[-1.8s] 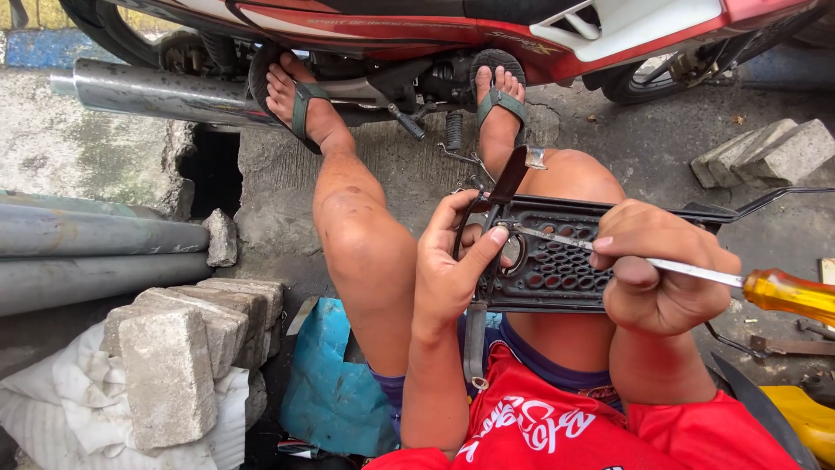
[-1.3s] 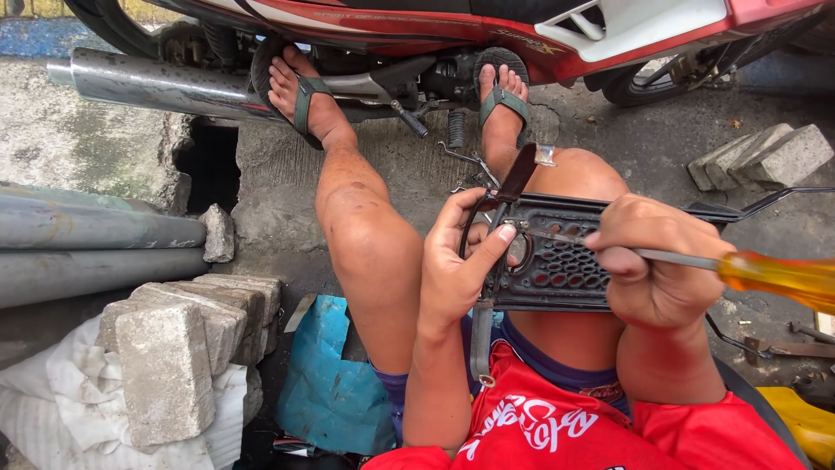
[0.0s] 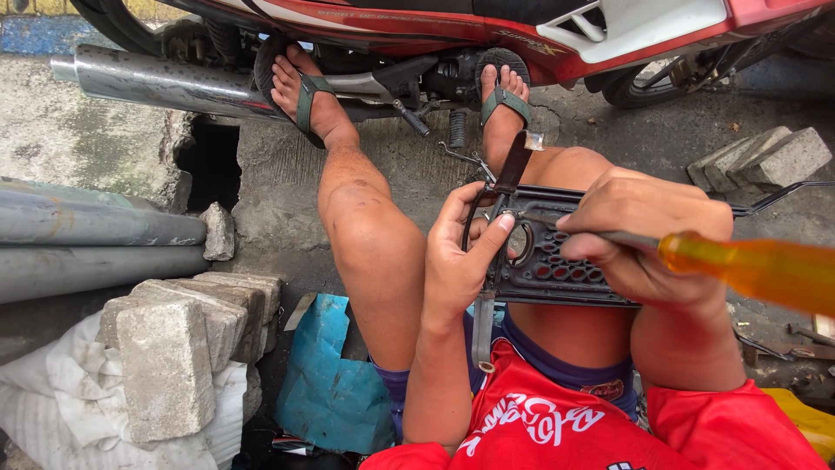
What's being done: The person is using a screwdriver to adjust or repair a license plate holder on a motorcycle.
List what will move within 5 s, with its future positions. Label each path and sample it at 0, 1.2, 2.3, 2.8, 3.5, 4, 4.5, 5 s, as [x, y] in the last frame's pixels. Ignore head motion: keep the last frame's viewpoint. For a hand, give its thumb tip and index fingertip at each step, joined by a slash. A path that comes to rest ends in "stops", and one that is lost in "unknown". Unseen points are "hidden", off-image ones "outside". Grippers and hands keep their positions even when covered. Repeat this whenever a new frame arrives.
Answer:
yellow-handled screwdriver: [672, 251] [628, 297] [795, 329] [681, 407] [615, 249] [733, 312] [752, 326] [707, 328]
black perforated metal holder with brackets: [574, 255] [585, 248] [642, 229] [706, 236] [667, 233] [666, 222] [709, 220] [755, 228]
right hand: [567, 247]/[563, 234] [536, 261]/[556, 237] [598, 229]/[588, 203] [600, 216]/[583, 215] [577, 213]/[564, 218] [585, 197]/[573, 204] [592, 174]/[573, 212] [631, 192]/[580, 193]

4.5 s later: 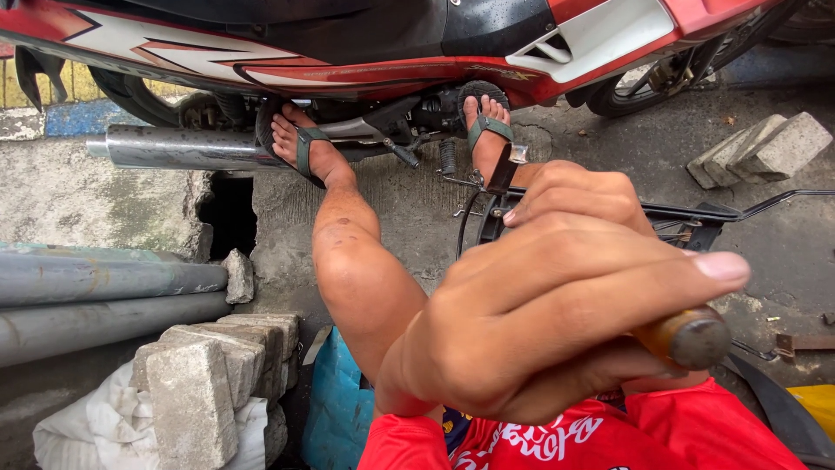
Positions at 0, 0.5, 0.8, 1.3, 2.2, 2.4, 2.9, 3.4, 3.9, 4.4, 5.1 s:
yellow-handled screwdriver: [646, 320] [591, 325] [621, 289] [660, 315] [641, 256] [670, 263] [583, 167] [488, 186] [446, 168] [448, 173] [453, 173]
black perforated metal holder with brackets: [626, 228] [660, 232] [544, 256] [570, 246] [566, 265] [551, 249] [347, 128] [370, 165] [332, 174] [349, 170] [347, 176]
left hand: [651, 337]/[694, 235] [522, 301]/[641, 222] [547, 269]/[680, 213] [693, 347]/[767, 283] [504, 257]/[495, 202] [486, 255]/[469, 202] [309, 174]/[256, 140] [340, 185]/[312, 163] [340, 213]/[313, 197] [351, 213]/[326, 192] [357, 212]/[334, 194]
right hand: [521, 200]/[516, 233] [549, 213]/[519, 216] [600, 192]/[548, 186] [569, 220]/[532, 216] [581, 263]/[562, 262] [601, 263]/[578, 249] [548, 156]/[545, 142] [506, 210]/[483, 180] [464, 166]/[440, 166] stops

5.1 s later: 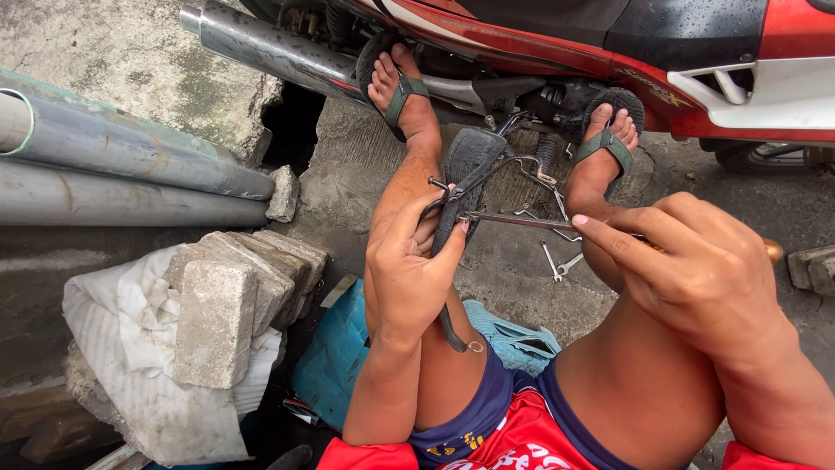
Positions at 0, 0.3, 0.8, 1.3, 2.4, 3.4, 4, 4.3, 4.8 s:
yellow-handled screwdriver: [603, 232] [594, 239] [585, 250] [583, 244] [602, 264] [567, 358] [551, 335] [535, 322] [526, 307]
black perforated metal holder with brackets: [467, 180] [460, 187] [464, 202] [469, 215] [470, 223] [516, 307] [511, 282] [492, 258] [489, 249]
left hand: [462, 224]/[446, 196] [454, 226]/[442, 198] [466, 225]/[456, 197] [465, 223]/[456, 196] [463, 231]/[459, 207] [516, 303]/[533, 280] [511, 263]/[522, 238] [489, 239]/[497, 218] [497, 232]/[506, 216]
right hand: [620, 223]/[583, 219] [615, 236]/[569, 226] [589, 271]/[588, 239] [638, 293]/[582, 234] [633, 279]/[655, 284] [580, 406]/[579, 386] [557, 366]/[559, 357] [544, 360]/[547, 336] [533, 339]/[536, 322]

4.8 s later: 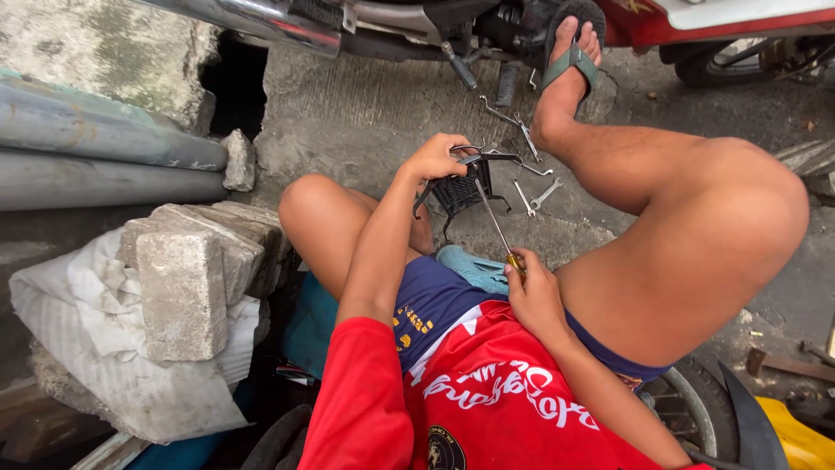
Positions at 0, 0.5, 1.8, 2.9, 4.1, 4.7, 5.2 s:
black perforated metal holder with brackets: [461, 187] [463, 184] [461, 193] [460, 190] [457, 209] [461, 203] [471, 199]
left hand: [466, 168]/[474, 150] [464, 173]/[474, 157] [460, 181]/[470, 164] [462, 178]/[473, 162] [449, 194]/[459, 182] [459, 193]/[461, 181] [461, 186]/[460, 177]

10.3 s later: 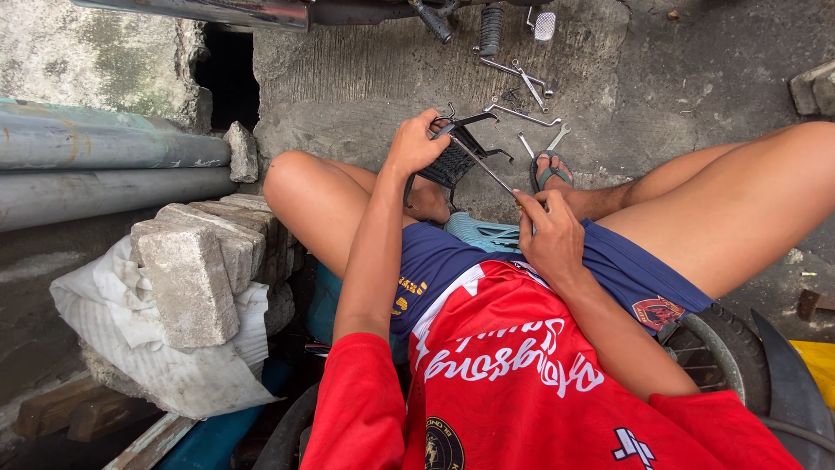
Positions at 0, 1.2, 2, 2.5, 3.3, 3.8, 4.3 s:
yellow-handled screwdriver: [501, 183] [498, 188] [498, 196] [499, 195] [501, 204] [503, 197] [506, 203]
right hand: [526, 210]/[516, 195] [515, 214]/[509, 196] [515, 210]/[515, 212] [508, 216]/[515, 213] [513, 209]/[509, 221] [509, 221]/[521, 213] [511, 220]/[511, 215]

